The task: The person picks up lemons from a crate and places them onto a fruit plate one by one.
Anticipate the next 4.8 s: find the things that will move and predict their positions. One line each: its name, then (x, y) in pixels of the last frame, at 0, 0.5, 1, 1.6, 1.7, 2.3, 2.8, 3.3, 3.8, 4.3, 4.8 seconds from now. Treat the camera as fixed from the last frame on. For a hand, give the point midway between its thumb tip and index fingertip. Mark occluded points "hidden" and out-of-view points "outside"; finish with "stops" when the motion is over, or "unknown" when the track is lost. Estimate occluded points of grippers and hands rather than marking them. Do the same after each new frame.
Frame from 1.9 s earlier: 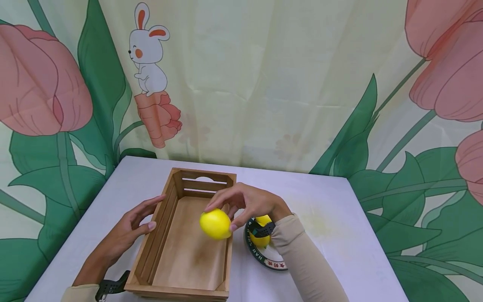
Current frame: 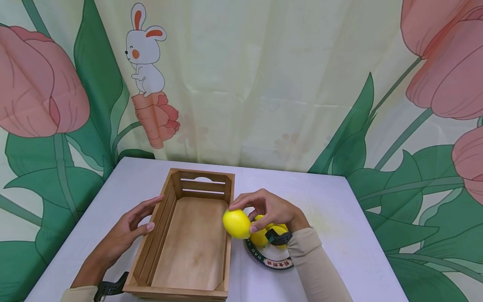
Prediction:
yellow lemon: (237, 224) (242, 223) (247, 222) (254, 222) (255, 222) (265, 224) (272, 227) (282, 229) (294, 229) (302, 232) (302, 235)
right hand: (242, 221) (247, 221) (253, 220) (259, 220) (260, 220) (269, 221) (277, 223) (288, 225) (300, 226) (308, 229) (308, 232)

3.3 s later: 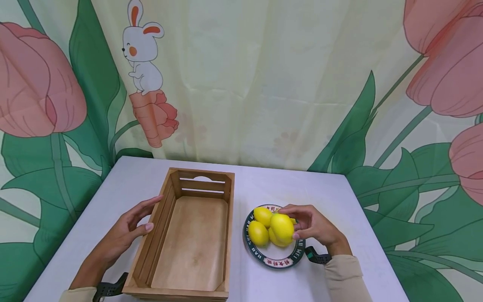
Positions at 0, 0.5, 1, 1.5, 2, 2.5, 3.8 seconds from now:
yellow lemon: (282, 227) (294, 228) (302, 231) (302, 233) (300, 236) (299, 238) (295, 240)
right hand: (288, 224) (300, 225) (308, 227) (308, 231) (307, 233) (305, 236) (297, 237)

